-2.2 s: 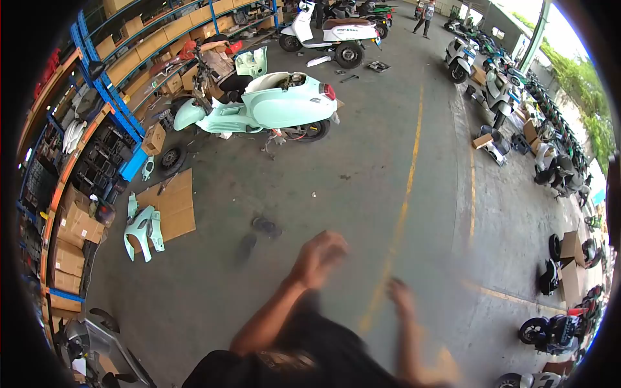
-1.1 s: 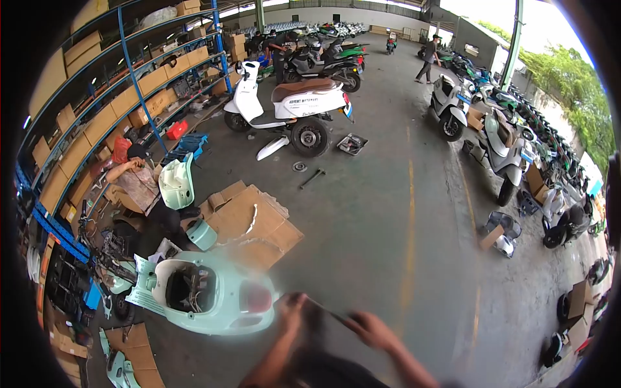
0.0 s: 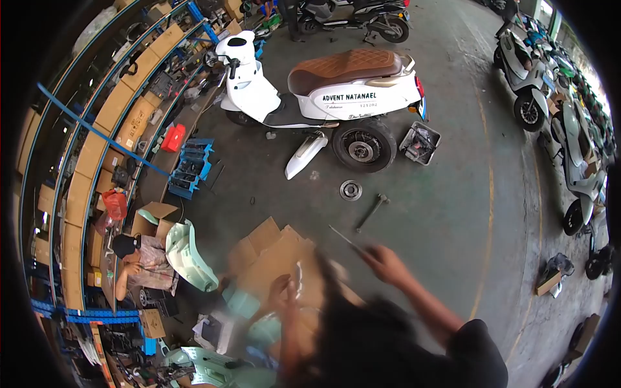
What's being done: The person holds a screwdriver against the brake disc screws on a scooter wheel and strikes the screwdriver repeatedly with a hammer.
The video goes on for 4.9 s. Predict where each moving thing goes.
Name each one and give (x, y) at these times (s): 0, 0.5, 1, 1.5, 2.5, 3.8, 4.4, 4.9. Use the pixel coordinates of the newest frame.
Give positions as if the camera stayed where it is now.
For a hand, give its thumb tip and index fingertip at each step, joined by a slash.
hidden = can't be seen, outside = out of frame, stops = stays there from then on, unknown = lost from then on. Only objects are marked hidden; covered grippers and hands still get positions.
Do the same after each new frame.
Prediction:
screwdriver with dark green handle: (355, 247) (340, 184) (348, 172) (359, 161) stops
ball-peen hammer with black handle: (374, 211) (374, 211) (375, 208) (372, 220) (360, 198) (351, 190) (350, 187) (349, 185)
left hand: (291, 281)/(290, 276) (328, 189)/(336, 185) (345, 172)/(352, 171) (360, 166)/(360, 163) (359, 167)/(356, 165) stops
right hand: (360, 254)/(365, 257) (343, 171)/(348, 176) (368, 212)/(370, 217) (379, 207)/(385, 209) (363, 188)/(363, 191) (353, 183)/(355, 187) (352, 180)/(355, 184) (349, 178)/(353, 182)

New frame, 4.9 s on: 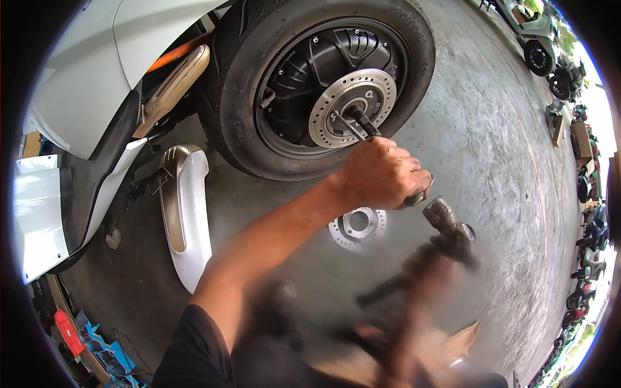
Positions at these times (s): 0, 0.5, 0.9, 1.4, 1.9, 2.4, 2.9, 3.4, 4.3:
screwdriver with dark green handle: (376, 156) (375, 154) (376, 155) (376, 156) (377, 155) (384, 168) (380, 153) stops
ball-peen hammer with black handle: (429, 257) (425, 258) (423, 260) (416, 261) (414, 265) (403, 280) (414, 274) (424, 266) (457, 285)
left hand: (425, 182)/(407, 185) (423, 185)/(407, 185) (424, 184)/(406, 184) (426, 184)/(404, 186) (428, 170)/(408, 176) (428, 190)/(407, 195) (425, 170)/(407, 177) (423, 174)/(406, 179) (419, 176)/(409, 181)
right hand: (446, 252)/(433, 236) (441, 252)/(428, 236) (440, 250)/(427, 235) (437, 255)/(421, 239) (453, 276)/(448, 258) (402, 258)/(399, 268) (415, 254)/(412, 260) (433, 246)/(425, 246) (484, 297)/(469, 265)

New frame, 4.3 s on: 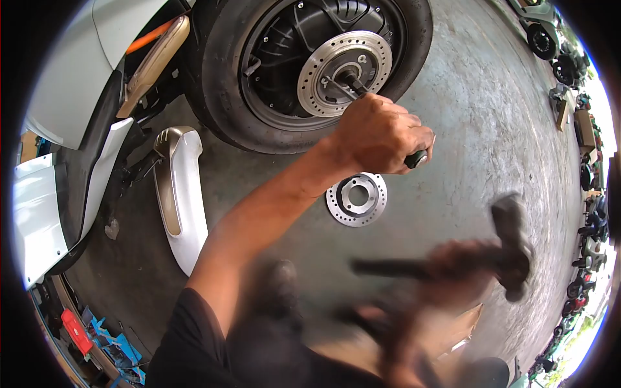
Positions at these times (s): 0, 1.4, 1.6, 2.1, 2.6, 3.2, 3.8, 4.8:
screwdriver with dark green handle: (373, 118) (382, 114) (381, 114) (380, 114) (380, 114) (377, 112) (378, 113) (384, 109)
ball-peen hammer with black handle: (464, 264) (418, 246) (423, 243) (428, 241) (432, 224) (425, 223) (490, 286) (408, 238)
left hand: (420, 142)/(410, 147) (431, 131)/(416, 136) (428, 132)/(415, 135) (427, 132)/(416, 134) (419, 143)/(421, 138) (423, 140)/(419, 139) (425, 129)/(414, 134) (431, 125)/(421, 129)
right hand: (494, 278)/(477, 241) (423, 221)/(415, 231) (430, 218)/(420, 230) (444, 223)/(428, 217) (452, 214)/(433, 195) (447, 215)/(427, 198) (536, 326)/(533, 280) (406, 215)/(402, 229)

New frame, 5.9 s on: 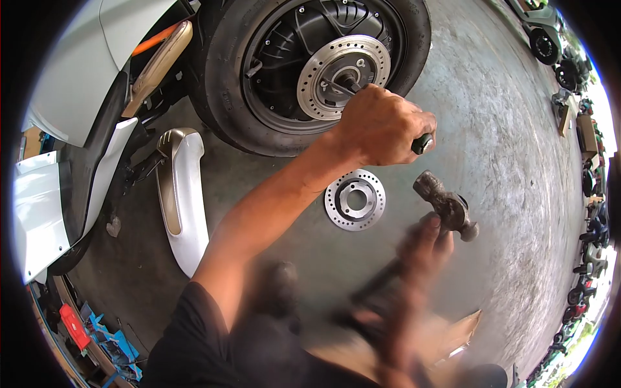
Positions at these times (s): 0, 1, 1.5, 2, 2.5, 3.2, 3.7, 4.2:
screwdriver with dark green handle: (376, 113) (372, 115) (384, 106) (373, 117) (373, 114) (372, 114) (372, 113) (384, 124)
ball-peen hammer with black handle: (423, 241) (425, 228) (405, 230) (392, 251) (386, 255) (405, 245) (450, 243) (419, 244)
right hand: (434, 212)/(424, 222) (443, 214)/(427, 204) (404, 222)/(406, 228) (392, 231)/(388, 243) (385, 234)/(381, 246) (414, 230)/(402, 229) (485, 255)/(458, 224) (424, 224)/(421, 220)

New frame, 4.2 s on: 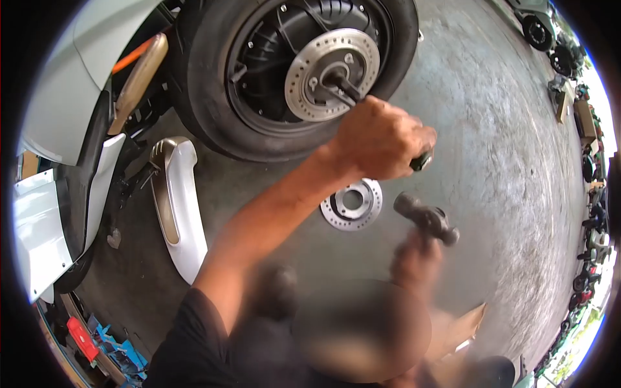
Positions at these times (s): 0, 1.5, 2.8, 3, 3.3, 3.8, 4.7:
screwdriver with dark green handle: (374, 124) (370, 98) (369, 104) (367, 101) (384, 145) (373, 100) (372, 93)
ball-peen hammer with black handle: (417, 244) (456, 231) (530, 230) (514, 231) (443, 228) (423, 241) (414, 241)
left hand: (413, 134)/(414, 137) (422, 110)/(412, 113) (418, 113)/(408, 119) (413, 117)/(407, 120) (427, 151)/(415, 158) (426, 107)/(412, 115) (427, 99)/(418, 101)
right hand: (421, 224)/(418, 220) (450, 215)/(455, 202) (558, 245)/(539, 200) (558, 255)/(546, 220) (438, 210)/(439, 205) (419, 227)/(418, 227) (412, 228)/(414, 227)

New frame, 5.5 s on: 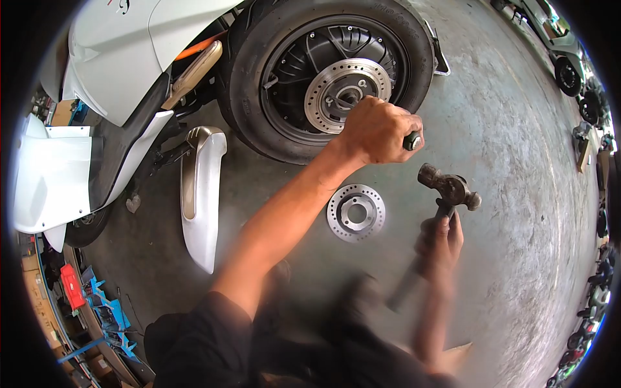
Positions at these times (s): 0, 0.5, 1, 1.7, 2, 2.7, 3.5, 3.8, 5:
screwdriver with dark green handle: (374, 120) (373, 120) (374, 119) (381, 144) (381, 119) (379, 113) (381, 109) (380, 109) (413, 122)
ball-peen hammer with black handle: (435, 228) (441, 218) (441, 202) (436, 250) (413, 269) (425, 254) (457, 188) (542, 247) (458, 229)
left hand: (415, 132)/(408, 134) (415, 133)/(410, 135) (416, 133)/(412, 130) (422, 153)/(415, 157) (424, 128)/(420, 130) (420, 119)/(416, 120) (426, 113)/(420, 111) (424, 116)/(419, 113) (439, 135)/(433, 132)
right hand: (446, 213)/(438, 201) (452, 205)/(444, 191) (456, 190)/(443, 178) (432, 230)/(434, 241) (409, 255)/(411, 266) (422, 238)/(422, 250) (481, 164)/(459, 171) (594, 255)/(580, 227) (479, 212)/(459, 213)

